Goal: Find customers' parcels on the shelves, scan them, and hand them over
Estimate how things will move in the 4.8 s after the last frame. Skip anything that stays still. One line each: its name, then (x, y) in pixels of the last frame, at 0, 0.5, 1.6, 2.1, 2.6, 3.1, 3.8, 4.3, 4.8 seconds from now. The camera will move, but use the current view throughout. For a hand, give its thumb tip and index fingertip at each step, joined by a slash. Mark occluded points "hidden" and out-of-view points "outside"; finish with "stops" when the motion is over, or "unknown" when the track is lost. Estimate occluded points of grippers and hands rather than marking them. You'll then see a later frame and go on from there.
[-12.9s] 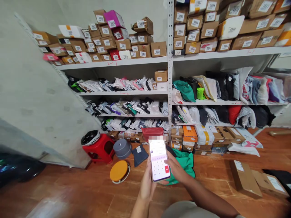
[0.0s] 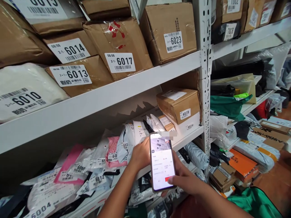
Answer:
smartphone: (162, 161) (184, 168) (185, 167) (174, 167) (177, 165) (173, 165) (149, 154) (155, 151) (154, 152)
small white mailer bag: (140, 132) (142, 133) (138, 131) (137, 137) (136, 136) (138, 144) stops
black mailer bag with white label: (148, 127) (148, 127) (156, 144) (144, 131) (145, 131) (148, 145) (147, 128) stops
left hand: (155, 150)/(154, 145) (148, 140)/(150, 142) (153, 140)/(156, 140) (160, 146)/(158, 145) (159, 147)/(156, 143) (148, 137)/(151, 131) (148, 132)/(154, 125) (150, 133)/(153, 121) (148, 128)/(152, 121)
right hand: (167, 182)/(162, 153) (196, 195)/(188, 152) (196, 183)/(187, 152) (183, 173)/(171, 152) (184, 170)/(173, 151) (180, 169)/(169, 151) (153, 154)/(148, 145) (158, 152)/(153, 141) (158, 153)/(153, 142)

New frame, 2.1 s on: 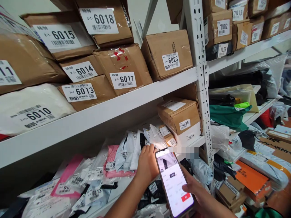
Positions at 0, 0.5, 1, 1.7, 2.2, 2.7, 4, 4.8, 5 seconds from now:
smartphone: (174, 183) (177, 180) (173, 180) (148, 167) (154, 164) (154, 165) (154, 165) (161, 167) (162, 169)
small white mailer bag: (136, 150) (135, 148) (137, 157) stops
black mailer bag with white label: (145, 142) (145, 142) (148, 156) (148, 138) (148, 137) (149, 137) (146, 135) (146, 154) (146, 155)
left hand: (160, 158)/(158, 156) (160, 159)/(156, 154) (148, 148)/(152, 142) (148, 142)/(155, 135) (151, 143)/(154, 131) (149, 138)/(153, 130) (146, 134)/(150, 135) stops
right hand: (183, 190)/(171, 165) (184, 186)/(173, 164) (180, 185)/(169, 164) (152, 168)/(148, 157) (158, 165)/(153, 152) (157, 166)/(152, 154) (158, 166)/(153, 154) (164, 168)/(160, 156) (166, 180)/(161, 159)

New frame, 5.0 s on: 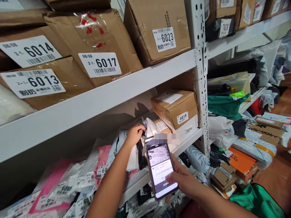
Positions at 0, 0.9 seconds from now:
smartphone: (161, 169) (188, 172)
black mailer bag with white label: (142, 153) (149, 150)
left hand: (141, 131)/(146, 132) (140, 129)/(140, 124)
right hand: (165, 180)/(159, 158) (197, 197)/(188, 154)

